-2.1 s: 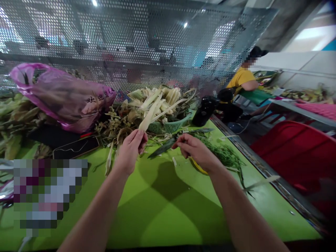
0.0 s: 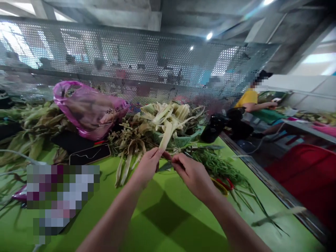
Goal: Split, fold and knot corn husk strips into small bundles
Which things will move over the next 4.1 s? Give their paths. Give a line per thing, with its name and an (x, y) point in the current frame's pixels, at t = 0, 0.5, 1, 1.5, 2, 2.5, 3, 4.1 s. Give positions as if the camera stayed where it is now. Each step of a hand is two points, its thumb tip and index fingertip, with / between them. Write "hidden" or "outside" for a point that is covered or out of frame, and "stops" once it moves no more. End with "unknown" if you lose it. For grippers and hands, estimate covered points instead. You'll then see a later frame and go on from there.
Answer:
pale corn husk strips: (166, 136) (173, 140) (169, 137) (180, 146) (177, 166) (227, 210) (178, 149) (175, 155)
thin green tying strip: (169, 160) (174, 160) (175, 159) (173, 161) (178, 169) (188, 180) (167, 167) (167, 164)
left hand: (164, 148)/(169, 157) (166, 153)/(163, 163) (165, 150)/(169, 156) (170, 157)/(171, 168) (164, 170)/(165, 179) (187, 192)/(184, 206) (163, 155)/(162, 162) (165, 155)/(164, 162)
right hand: (173, 164)/(173, 165) (178, 164)/(175, 162) (180, 163)/(179, 164) (180, 162)/(178, 163) (184, 168)/(184, 170) (188, 171)/(187, 173) (175, 171)/(170, 172) (173, 168)/(169, 169)

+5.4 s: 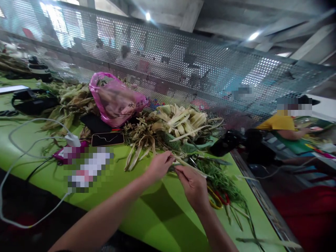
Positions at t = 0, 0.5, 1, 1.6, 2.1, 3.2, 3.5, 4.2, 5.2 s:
pale corn husk strips: (186, 165) (188, 156) (194, 157) (200, 160) (199, 162) (201, 162) (177, 168) stops
thin green tying strip: (173, 165) (175, 164) (176, 162) (177, 164) (178, 166) (181, 165) hidden hidden hidden
left hand: (174, 158)/(172, 163) (171, 152)/(170, 157) (174, 157)/(174, 161) (176, 169)/(176, 171) (176, 172)/(177, 166) (179, 167)/(180, 166) (182, 164)/(178, 163) (181, 170)/(176, 168) (182, 167)/(176, 165)
right hand: (178, 171)/(173, 169) (178, 167)/(177, 161) (178, 165)/(179, 160) (183, 166)/(179, 163) (184, 168)/(179, 165) (185, 168)/(181, 165) (183, 167)/(181, 164) (185, 168)/(183, 169) (184, 169)/(181, 170)

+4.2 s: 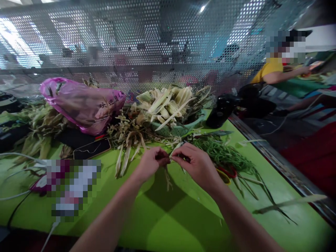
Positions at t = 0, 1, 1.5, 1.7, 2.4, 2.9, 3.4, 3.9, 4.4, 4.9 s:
pale corn husk strips: (169, 161) (169, 161) (170, 162) (170, 163) (171, 163) (173, 157) (169, 157) (171, 163) (175, 165) (176, 156)
left hand: (172, 159)/(168, 158) (172, 156)/(166, 155) (169, 160)/(166, 156) (167, 160)/(169, 155) (166, 155)/(171, 154) (168, 151)/(165, 151) (167, 153)/(162, 151) (170, 159)/(169, 158) (174, 161)/(170, 160) (170, 158)/(168, 156)
right hand: (175, 156)/(173, 158) (175, 157)/(173, 159) (174, 159)/(172, 159) (174, 160)/(174, 161) (173, 157)/(168, 155) (180, 158)/(178, 159) (174, 160)/(174, 160) (175, 158)/(175, 159) (174, 156)/(174, 158) (180, 150)/(178, 148)

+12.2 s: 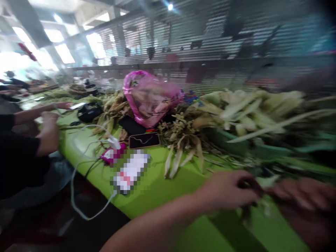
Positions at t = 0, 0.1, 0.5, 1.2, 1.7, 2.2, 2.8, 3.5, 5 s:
pale corn husk strips: (257, 205) (257, 195) (285, 178) (293, 180) (291, 175) (307, 186) (290, 171) (270, 167) (289, 186)
thin green tying strip: hidden (262, 188) (278, 189) (275, 207) (269, 199) (288, 209) hidden hidden hidden
left hand: (262, 199)/(265, 195) (260, 196)/(264, 192) (280, 202)/(269, 182) (287, 210)/(262, 182) (266, 192)/(257, 192) (281, 206)/(273, 204) (282, 187)/(264, 187) (267, 179)/(256, 177) (263, 194)/(272, 188)

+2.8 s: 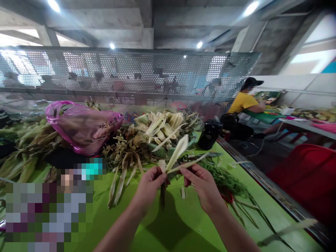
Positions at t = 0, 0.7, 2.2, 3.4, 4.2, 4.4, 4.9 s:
pale corn husk strips: (173, 161) (167, 162) (178, 170) (169, 173) (165, 188) (167, 190) (166, 197)
left hand: (170, 173)/(167, 177) (164, 171)/(163, 172) (169, 182)/(174, 175) (163, 186)/(168, 180) (168, 173)/(165, 174) (169, 175)/(164, 179) (168, 177)/(169, 181)
right hand: (180, 168)/(179, 169) (180, 169)/(181, 174) (179, 167)/(176, 167) (173, 176)/(176, 174) (168, 176)/(169, 175) (173, 173)/(171, 170) (172, 175)/(171, 177)

